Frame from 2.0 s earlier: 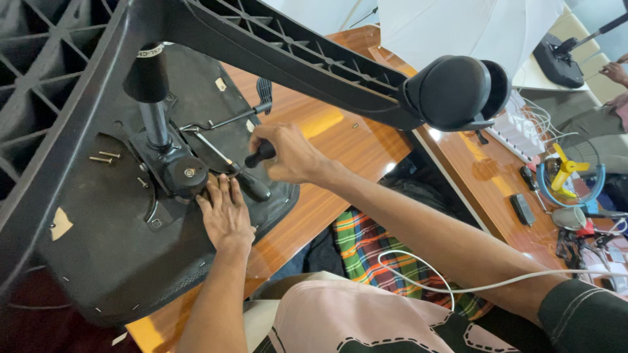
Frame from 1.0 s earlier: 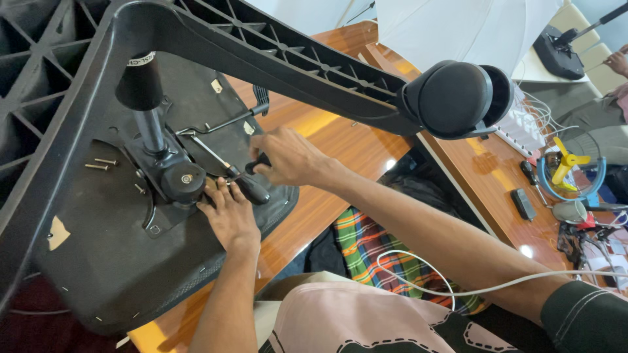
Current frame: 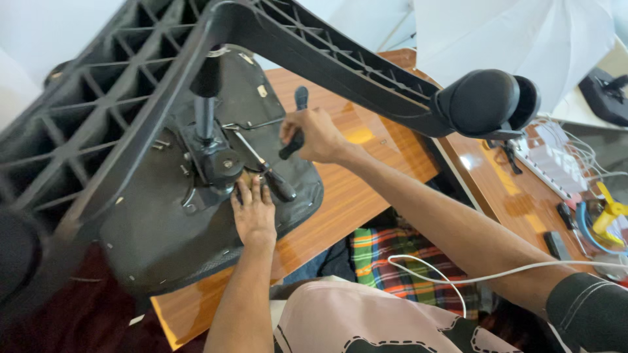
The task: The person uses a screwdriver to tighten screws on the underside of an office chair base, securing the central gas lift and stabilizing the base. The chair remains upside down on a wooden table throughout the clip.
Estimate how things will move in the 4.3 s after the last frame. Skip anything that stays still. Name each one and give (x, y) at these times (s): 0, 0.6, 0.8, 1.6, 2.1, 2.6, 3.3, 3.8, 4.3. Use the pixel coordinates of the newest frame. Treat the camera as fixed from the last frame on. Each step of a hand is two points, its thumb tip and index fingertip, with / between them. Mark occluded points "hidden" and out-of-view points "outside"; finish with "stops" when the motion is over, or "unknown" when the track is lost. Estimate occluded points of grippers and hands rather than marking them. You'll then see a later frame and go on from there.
left hand: (263, 211)/(263, 186) (260, 212)/(264, 187) (263, 211)/(265, 188) (263, 211)/(262, 188) (159, 134)/(172, 131) (99, 104)/(126, 101) (201, 146)/(195, 131) (276, 221)/(273, 191) (263, 207)/(262, 189)
right hand: (301, 146)/(286, 134) (294, 150)/(288, 135) (289, 151)/(279, 135) (287, 136)/(296, 133) (298, 144)/(295, 130) (291, 140)/(296, 135) (271, 139)/(289, 138) (290, 149)/(274, 135) (294, 139)/(281, 134)

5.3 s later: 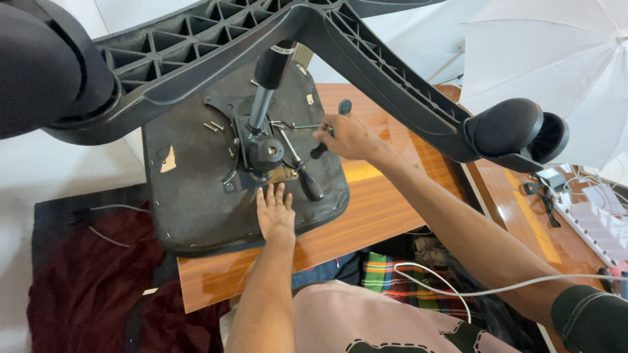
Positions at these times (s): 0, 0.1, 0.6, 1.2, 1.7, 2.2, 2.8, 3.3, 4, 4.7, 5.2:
right hand: (319, 137)/(325, 133) (323, 144)/(321, 131) (336, 150)/(326, 138) (322, 141)/(325, 123) (317, 134)/(321, 121) (319, 131)/(332, 129) (329, 138)/(332, 136) (326, 138)/(322, 122) (318, 127)/(327, 118) (332, 135)/(333, 135) (332, 142)/(333, 137)

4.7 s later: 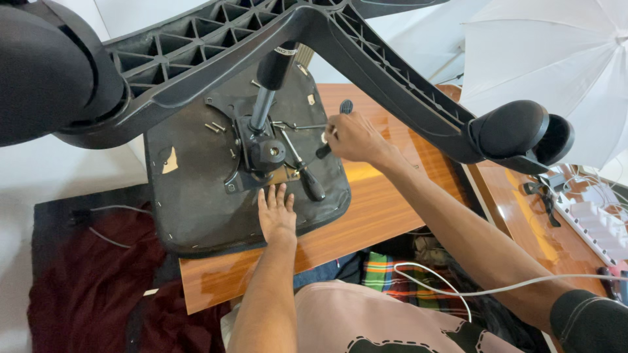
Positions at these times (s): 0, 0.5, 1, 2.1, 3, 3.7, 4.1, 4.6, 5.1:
right hand: (332, 135)/(333, 135) (332, 142)/(333, 137) (333, 144)/(325, 133) (319, 136)/(323, 123) (317, 128)/(326, 126) (335, 136)/(326, 129) (321, 146)/(321, 130) (328, 137)/(336, 134) (327, 140)/(326, 134)

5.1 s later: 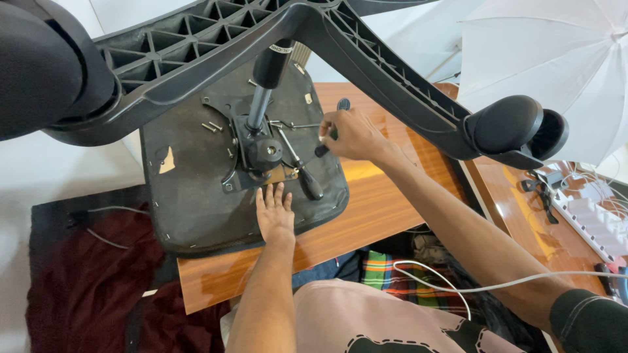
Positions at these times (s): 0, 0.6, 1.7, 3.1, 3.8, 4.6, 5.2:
black-handled screwdriver: (323, 149) (317, 147) (347, 186) (357, 231) (354, 188) (349, 216) (297, 238)
black office chair: (258, 106) (258, 106) (258, 106) (258, 106) (267, 107) (282, 106) (263, 114)
left hand: (283, 217)/(289, 191) (282, 215)/(289, 190) (283, 206)/(282, 203) (240, 257)/(209, 226) (221, 241)/(177, 243) (186, 201)/(160, 192) (224, 212)/(180, 199)
right hand: (325, 138)/(324, 133) (332, 142)/(330, 134) (367, 185)/(362, 188) (370, 250)/(354, 243) (337, 190)/(349, 197) (330, 224)/(339, 229) (269, 236)/(272, 241)

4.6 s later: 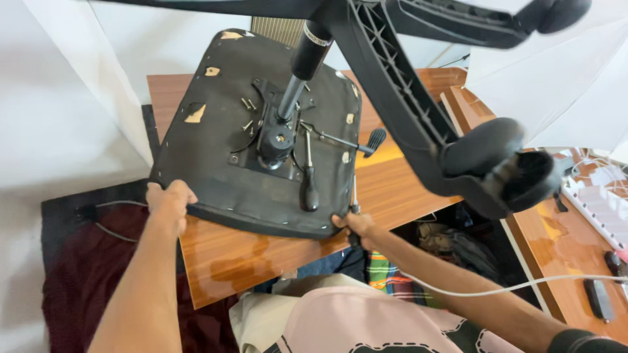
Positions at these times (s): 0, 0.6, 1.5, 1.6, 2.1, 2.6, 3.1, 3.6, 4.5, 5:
black-handled screwdriver: (354, 212) (301, 233) (367, 214) (365, 204) (357, 179) (348, 179) (345, 172) (341, 167) (343, 171) (345, 170)
black office chair: (289, 98) (270, 107) (260, 116) (260, 116) (260, 116) (260, 116) (260, 116) (257, 102) (268, 92) (268, 92)
left hand: (189, 194)/(162, 183) (227, 206)/(182, 191) (235, 199)/(235, 193) (233, 199)/(233, 193) (298, 219)/(307, 192) (305, 211)/(311, 193) (328, 150)/(261, 128) (202, 72)/(176, 63) (305, 210)/(312, 191) (307, 211)/(313, 198)
right hand: (334, 219)/(344, 224) (273, 231)/(276, 236) (381, 223)/(375, 213) (383, 210)/(379, 201) (363, 185)/(368, 174) (354, 182)/(359, 172) (346, 168)/(357, 164) (340, 165)/(351, 157) (349, 167)/(351, 158) (348, 158)/(354, 154)

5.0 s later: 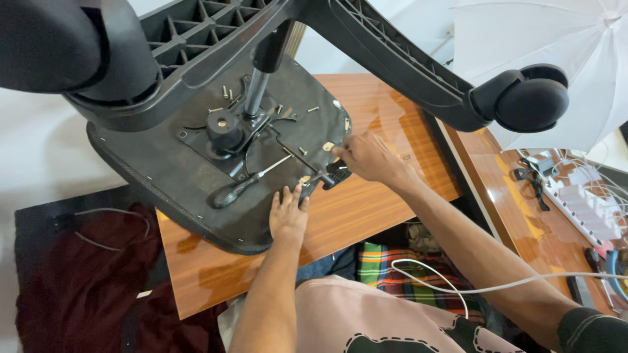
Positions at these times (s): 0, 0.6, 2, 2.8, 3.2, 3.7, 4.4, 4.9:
right hand: (337, 154)/(342, 150) (345, 162)/(334, 147) (336, 156)/(331, 145) (338, 153)/(342, 147) (332, 141)/(345, 144) (337, 148)/(343, 148) (334, 156)/(346, 153) (340, 167)/(335, 154)

